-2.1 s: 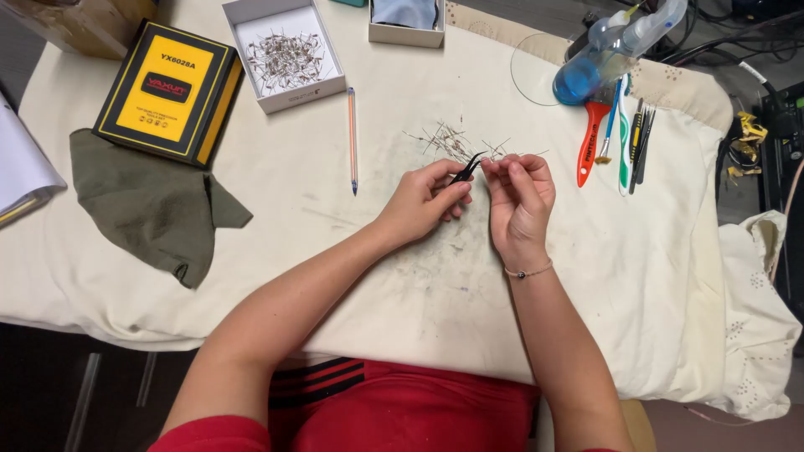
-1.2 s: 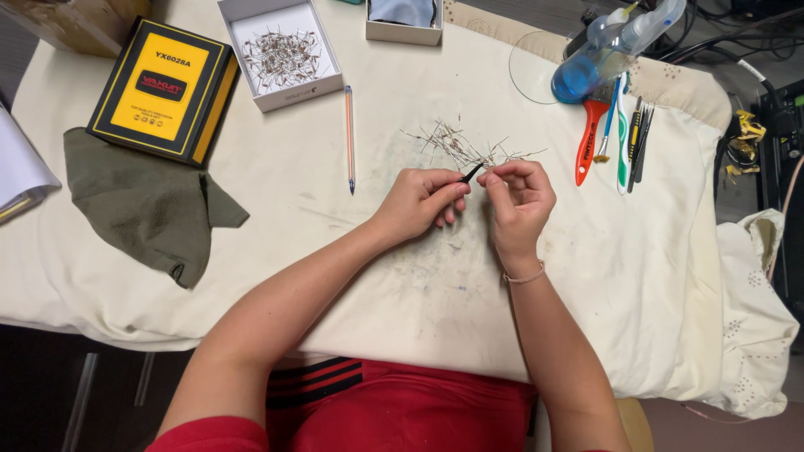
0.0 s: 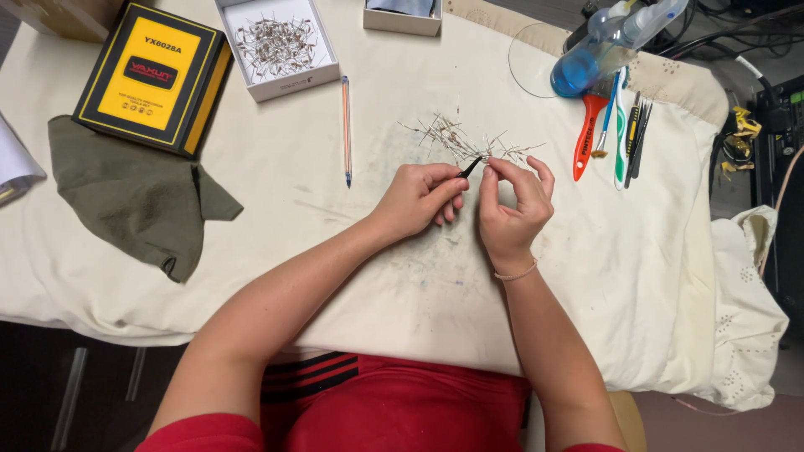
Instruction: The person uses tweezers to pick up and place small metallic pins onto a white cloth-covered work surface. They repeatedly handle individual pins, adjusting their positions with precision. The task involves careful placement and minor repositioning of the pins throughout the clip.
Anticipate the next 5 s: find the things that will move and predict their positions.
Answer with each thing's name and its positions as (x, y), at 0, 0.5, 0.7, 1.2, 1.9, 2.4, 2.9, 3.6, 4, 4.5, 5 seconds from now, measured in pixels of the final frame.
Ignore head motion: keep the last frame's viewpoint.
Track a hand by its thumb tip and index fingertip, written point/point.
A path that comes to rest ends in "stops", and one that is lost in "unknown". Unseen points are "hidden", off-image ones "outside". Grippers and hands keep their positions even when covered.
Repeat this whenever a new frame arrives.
black curved tweezers: (465, 173) (470, 176) (474, 180) (475, 182) (480, 179) (480, 188) (479, 186) (479, 185) (478, 182) (362, 87) (307, 59)
small metal pin: (486, 158) (490, 165) (492, 170) (495, 171) (494, 171) (499, 176) (498, 173) (496, 174) (493, 169) (330, 18) (270, 21)
left hand: (463, 184)/(472, 186) (467, 186)/(476, 189) (468, 191)/(478, 196) (469, 192)/(481, 190) (470, 191)/(481, 192) (475, 196)/(485, 193) (475, 194)/(486, 193) (475, 194)/(483, 196) (475, 192)/(484, 188) (356, 59)/(361, 54) (290, 37)/(308, 34)
right hand: (493, 167)/(490, 161) (506, 175)/(492, 148) (499, 180)/(485, 160) (503, 179)/(483, 164) (503, 181)/(474, 164) (507, 180)/(478, 183) (509, 178)/(477, 183) (498, 180)/(471, 178) (488, 181)/(472, 171) (493, 158)/(488, 156) (460, 167)/(472, 155)

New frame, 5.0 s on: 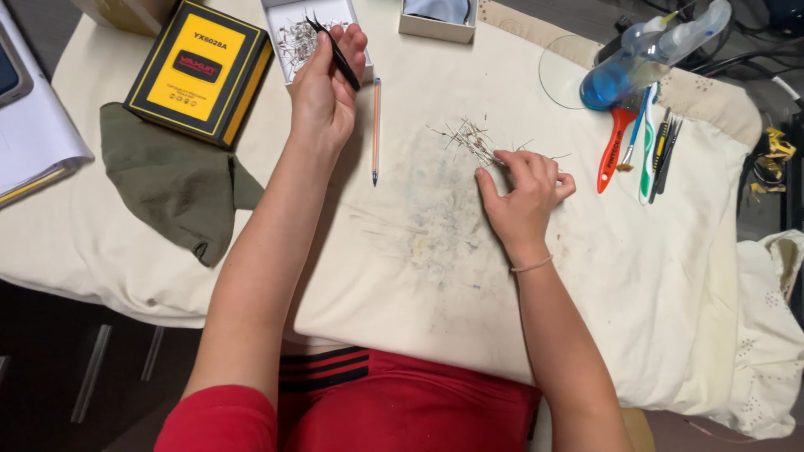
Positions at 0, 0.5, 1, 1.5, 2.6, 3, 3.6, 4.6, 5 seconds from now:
black curved tweezers: (338, 56) (458, 145) (474, 163) (473, 154) (486, 167) (487, 171) (497, 181) stops
small metal pin: hidden hidden (500, 161) (498, 160) (508, 157) (509, 157) (517, 171) stops
left hand: (323, 34)/(340, 32) (465, 140)/(471, 132) (482, 164)/(489, 153) (477, 161)/(483, 144) (478, 177)/(488, 168) (481, 181)/(492, 174) (490, 192)/(500, 178) stops
right hand: (480, 170)/(493, 159) (496, 164)/(495, 164) (511, 161)/(506, 165) (501, 161)/(502, 154) (514, 163)/(511, 159) (526, 167)/(520, 151) (531, 179)/(500, 160) (538, 179)/(498, 174) (535, 175)/(501, 170)

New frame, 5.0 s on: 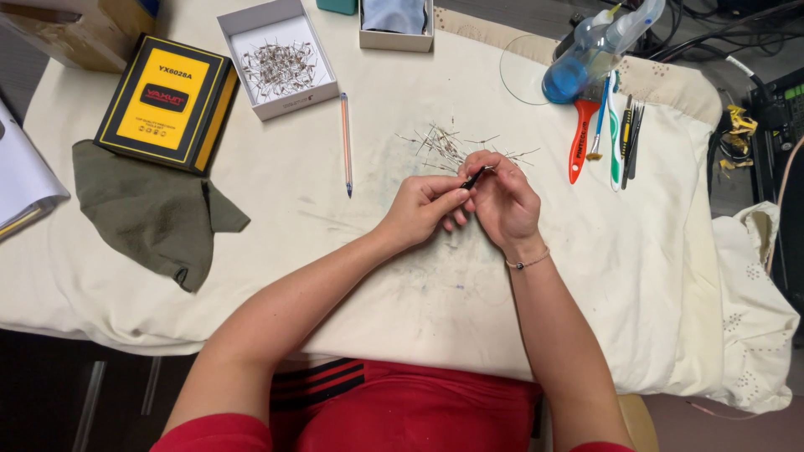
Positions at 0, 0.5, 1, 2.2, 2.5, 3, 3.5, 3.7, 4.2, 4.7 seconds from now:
black curved tweezers: (470, 183) (471, 183) (471, 184) (467, 179) (467, 179) (463, 176) (432, 200) stops
small metal pin: (489, 168) (485, 168) (484, 167) (483, 163) (485, 163) (480, 162) (463, 170) (451, 172) (449, 181) (450, 180)
left hand: (466, 192)/(476, 181) (469, 192)/(478, 183) (471, 194)/(480, 184) (463, 190)/(471, 182) (463, 192)/(470, 183) (460, 189)/(467, 181) (448, 178)/(453, 158) (444, 175)/(449, 167) (447, 188)/(446, 184) (441, 187)/(445, 182)
right hand: (504, 172)/(472, 171) (489, 169)/(474, 169) (481, 171)/(466, 173) (487, 162)/(491, 163) (490, 160)/(493, 164) (485, 167)/(488, 172) (466, 171)/(467, 175) (454, 174)/(456, 175) (452, 175)/(452, 177) (457, 171)/(456, 170)

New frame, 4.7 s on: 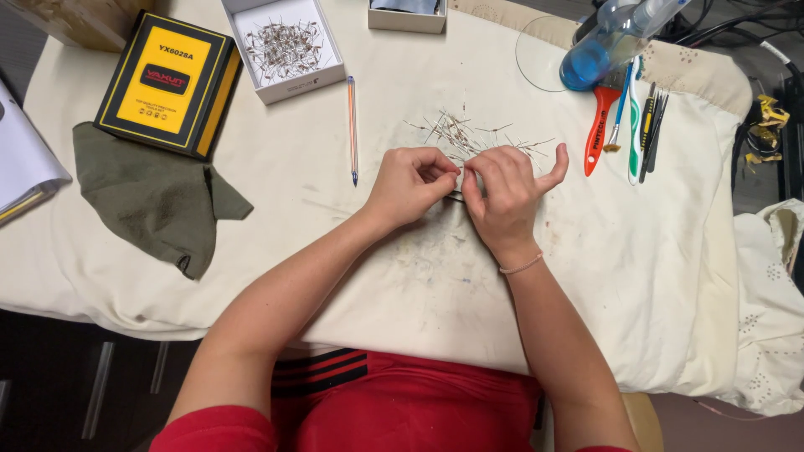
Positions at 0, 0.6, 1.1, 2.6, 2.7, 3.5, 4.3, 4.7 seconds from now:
black curved tweezers: (454, 196) (454, 196) (454, 196) (454, 196) (454, 196) (445, 195) (464, 169) (466, 166)
small metal pin: (461, 171) (458, 163) (462, 162) (381, 83) hidden hidden hidden hidden
left hand: (452, 178)/(456, 173) (445, 165)/(451, 162) (451, 169)/(456, 166) (375, 88)/(377, 84) (305, 51)/(311, 48) (443, 199)/(439, 190) (456, 173)/(467, 171) (457, 171)/(470, 175)
right hand: (469, 162)/(469, 161) (463, 166)/(462, 164) (468, 162)/(467, 162) (468, 159)/(481, 137) (468, 167)/(473, 154) (506, 148)/(503, 150) (496, 158)/(499, 150) (493, 155)/(507, 151)

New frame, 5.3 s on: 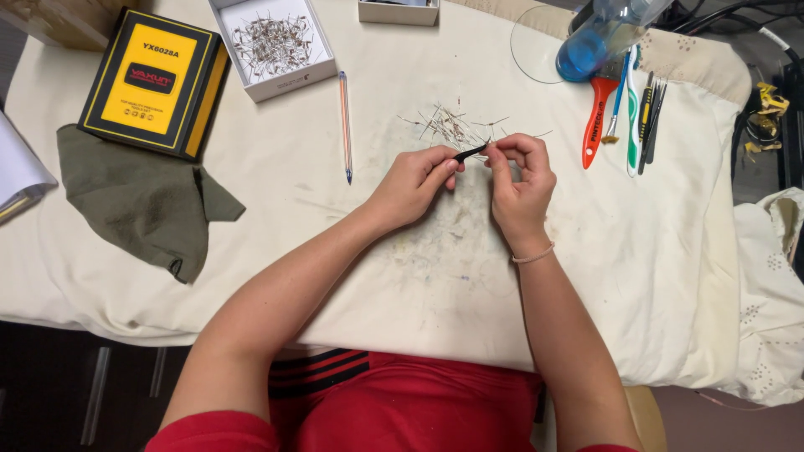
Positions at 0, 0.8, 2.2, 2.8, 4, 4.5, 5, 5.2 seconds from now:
black curved tweezers: (465, 154) (473, 167) (474, 168) (474, 168) (473, 156) (474, 154) (464, 145) (464, 145)
small metal pin: (489, 143) (494, 160) (496, 161) (495, 159) (493, 149) (494, 148) (488, 127) (487, 123)
left hand: (452, 161)/(466, 167) (459, 172)/(477, 174) (463, 172)/(478, 177) (464, 173)/(479, 178) (449, 169)/(465, 154) (444, 170)/(464, 152) (452, 154)/(459, 147) (452, 155)/(459, 145)
right hand: (491, 148)/(500, 143) (504, 165)/(479, 148) (492, 171)/(477, 147) (482, 169)/(485, 146) (492, 169)/(487, 136) (477, 163)/(484, 136) (485, 161)/(491, 126) (485, 156)/(488, 128)

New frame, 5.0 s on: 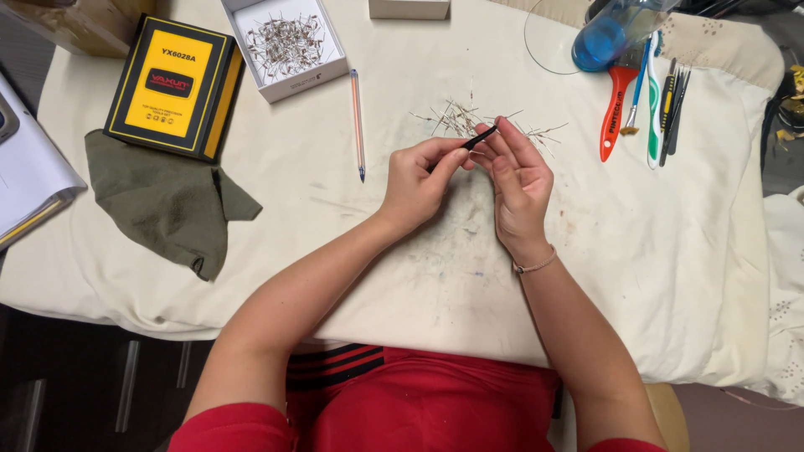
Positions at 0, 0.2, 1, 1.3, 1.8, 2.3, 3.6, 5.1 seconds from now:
black curved tweezers: (475, 141) (475, 141) (296, 55) (383, 90) (467, 148) (470, 148) (485, 166) (488, 173)
small metal pin: hidden hidden (478, 150) (500, 143) (504, 138) (501, 137) (507, 158) (513, 161)
left hand: (463, 150)/(470, 142) (463, 151)/(469, 141) (283, 46)/(300, 35) (383, 83)/(384, 72) (466, 158)/(473, 140) (462, 155)/(475, 150) (474, 172)/(491, 163) (479, 175)/(495, 167)
right hand: (496, 157)/(502, 120) (497, 151)/(499, 122) (493, 152)/(490, 156) (514, 144)/(510, 142) (513, 145)/(513, 143) (507, 145)/(506, 144) (505, 172)/(489, 148) (505, 180)/(489, 161)

